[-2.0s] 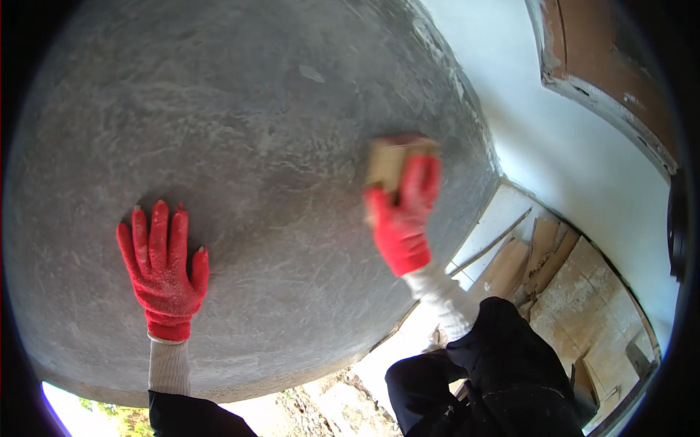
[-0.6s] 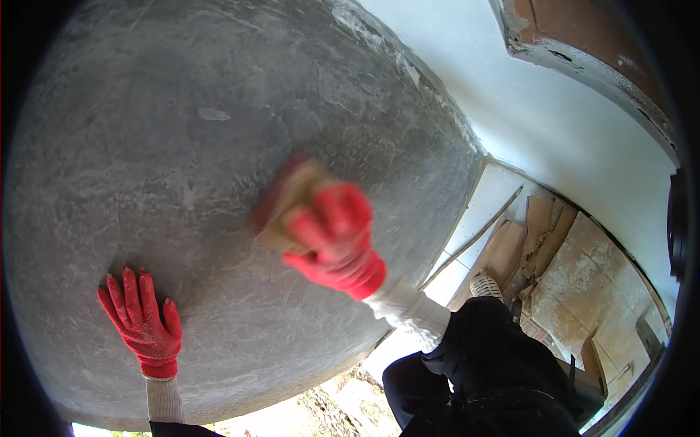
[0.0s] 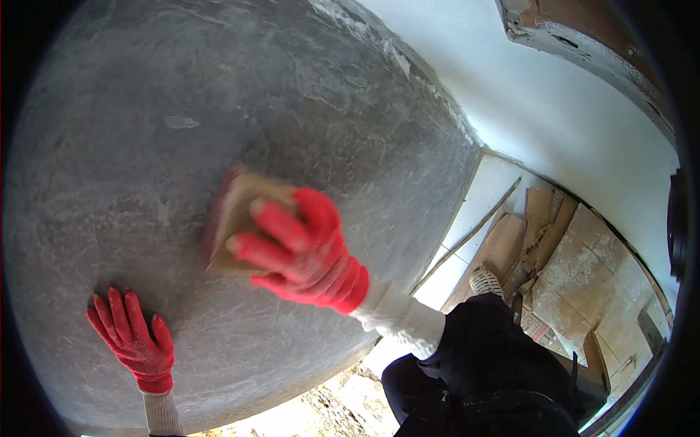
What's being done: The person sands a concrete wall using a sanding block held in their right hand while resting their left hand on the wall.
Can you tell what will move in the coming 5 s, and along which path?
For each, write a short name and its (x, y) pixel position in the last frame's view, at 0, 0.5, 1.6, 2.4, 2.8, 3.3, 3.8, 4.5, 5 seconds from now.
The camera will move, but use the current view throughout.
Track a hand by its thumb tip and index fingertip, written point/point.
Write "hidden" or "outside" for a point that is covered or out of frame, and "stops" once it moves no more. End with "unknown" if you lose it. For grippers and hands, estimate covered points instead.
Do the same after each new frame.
wooden sanding block: (252, 223) (375, 128) (447, 138) (287, 203) (384, 217) (126, 31) (270, 44) hidden (180, 168)
left hand: (149, 314)/(123, 285) (147, 315)/(121, 286) (146, 318)/(118, 290) (148, 315)/(121, 286) (154, 313)/(130, 284) (174, 300)/(145, 272) (175, 295)/(144, 267) (179, 295)/(145, 264) (173, 292)/(134, 265)
right hand: (274, 250)/(264, 218) (352, 155)/(393, 118) (438, 119)/(463, 120) (309, 230)/(333, 191) (356, 240)/(394, 213) (144, 85)/outside (273, 86)/(260, 4) unknown

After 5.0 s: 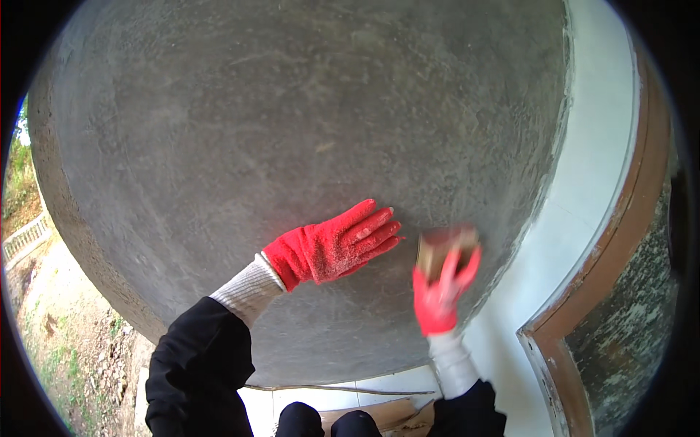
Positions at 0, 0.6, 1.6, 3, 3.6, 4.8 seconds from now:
wooden sanding block: (445, 255) (433, 232) (177, 111) (238, 162) (103, 134) (151, 284)
left hand: (361, 259)/(395, 236) (223, 267)/(217, 234) (197, 231)/(176, 195) (175, 242)/(142, 207) (165, 314)/(132, 292) (181, 283)/(136, 266)
right hand: (414, 268)/(452, 240) (403, 243)/(444, 215) (187, 121)/(157, 83) (259, 225)/(218, 187) (121, 171)/(98, 149) (285, 111)/(258, 83)

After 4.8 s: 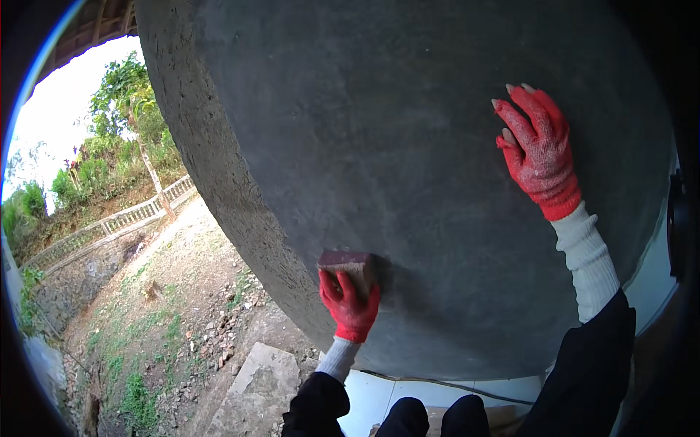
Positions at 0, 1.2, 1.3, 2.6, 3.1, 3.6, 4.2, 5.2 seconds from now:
wooden sanding block: (348, 273) (329, 282) (328, 279) (382, 260) (346, 117) (337, 16) (324, 115) (570, 45)
left hand: (376, 273)/(339, 256) (344, 265)/(298, 246) (346, 267)/(300, 247) (398, 254)/(376, 225) (377, 144)/(326, 104) (378, 50)/(323, 11) (376, 121)/(308, 107) (382, 172)/(345, 150)
right hand: (510, 129)/(497, 102) (565, 143)/(565, 113) (574, 145)/(574, 116) (581, 167)/(589, 137) (583, 167)/(591, 138) (582, 169)/(590, 139) (544, 265)/(577, 230) (547, 68)/(580, 38)

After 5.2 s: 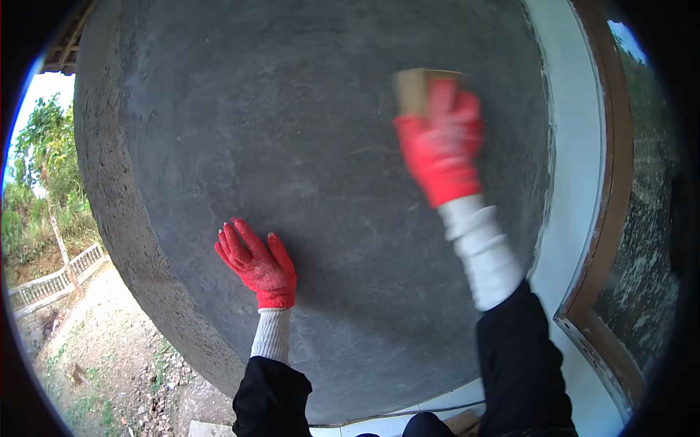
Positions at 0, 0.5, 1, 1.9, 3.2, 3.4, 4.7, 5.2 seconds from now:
wooden sanding block: (427, 101) (468, 75) (346, 50) (235, 80) (372, 81) (443, 57) (525, 218) (512, 266)
left hand: (270, 237)/(237, 221) (274, 242)/(240, 224) (276, 244)/(241, 226) (291, 248)/(267, 224) (262, 244)/(237, 219) (261, 243)/(235, 218) (253, 230)/(230, 203) (252, 230)/(230, 203)
right hand: (404, 125)/(436, 92) (440, 70)/(475, 49) (337, 71)/(349, 29) (237, 117)/(222, 84) (388, 105)/(386, 64) (439, 81)/(449, 44) (516, 216)/(541, 195) (503, 260)/(530, 239)

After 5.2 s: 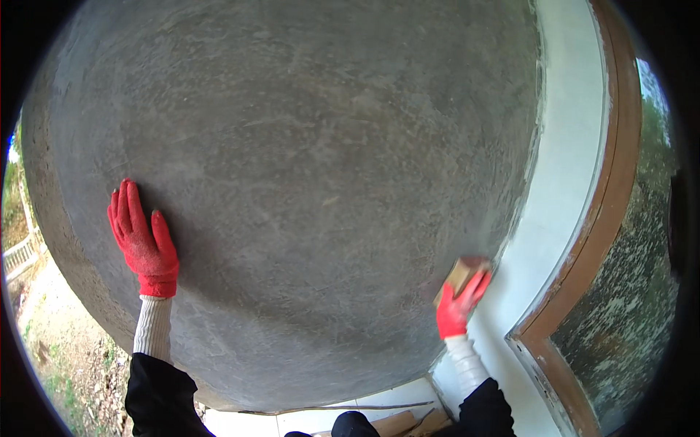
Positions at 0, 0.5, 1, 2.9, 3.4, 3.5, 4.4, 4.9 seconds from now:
wooden sanding block: (463, 280) (465, 99) (408, 91) (199, 168) (212, 288) (156, 98) (102, 165) (83, 97)
left hand: (154, 212)/(130, 182) (158, 212)/(135, 181) (163, 211)/(139, 181) (151, 368)/(122, 340) (171, 383)/(144, 355) (156, 382)/(129, 356) (156, 398)/(129, 374) (154, 404)/(127, 380)
right hand: (453, 271)/(489, 252) (442, 119)/(481, 84) (385, 121)/(418, 70) (227, 207)/(197, 180) (216, 304)/(186, 301) (178, 137)/(152, 102) (118, 202)/(100, 171) (85, 139)/(72, 105)

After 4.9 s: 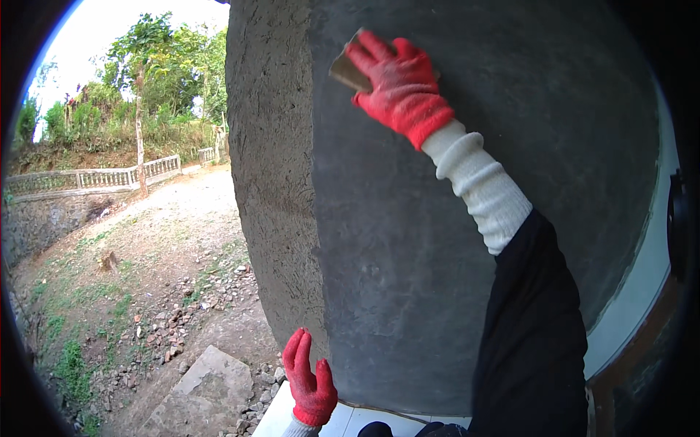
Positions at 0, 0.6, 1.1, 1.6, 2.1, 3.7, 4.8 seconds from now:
wooden sanding block: (366, 68) (360, 91) (377, 250) (401, 298) (442, 193) (412, 185) (417, 117)
left hand: (321, 363)/(305, 334) (318, 371)/(303, 342) (342, 373)/(332, 342) (354, 372)/(346, 342) (414, 352)/(403, 319) (429, 204)/(405, 164) (439, 149)/(406, 111)
right hand: (356, 106)/(348, 67) (361, 134)/(347, 100) (373, 267)/(349, 252) (389, 301)/(372, 292) (437, 233)/(442, 185) (567, 249)/(580, 230) (568, 251)/(580, 232)

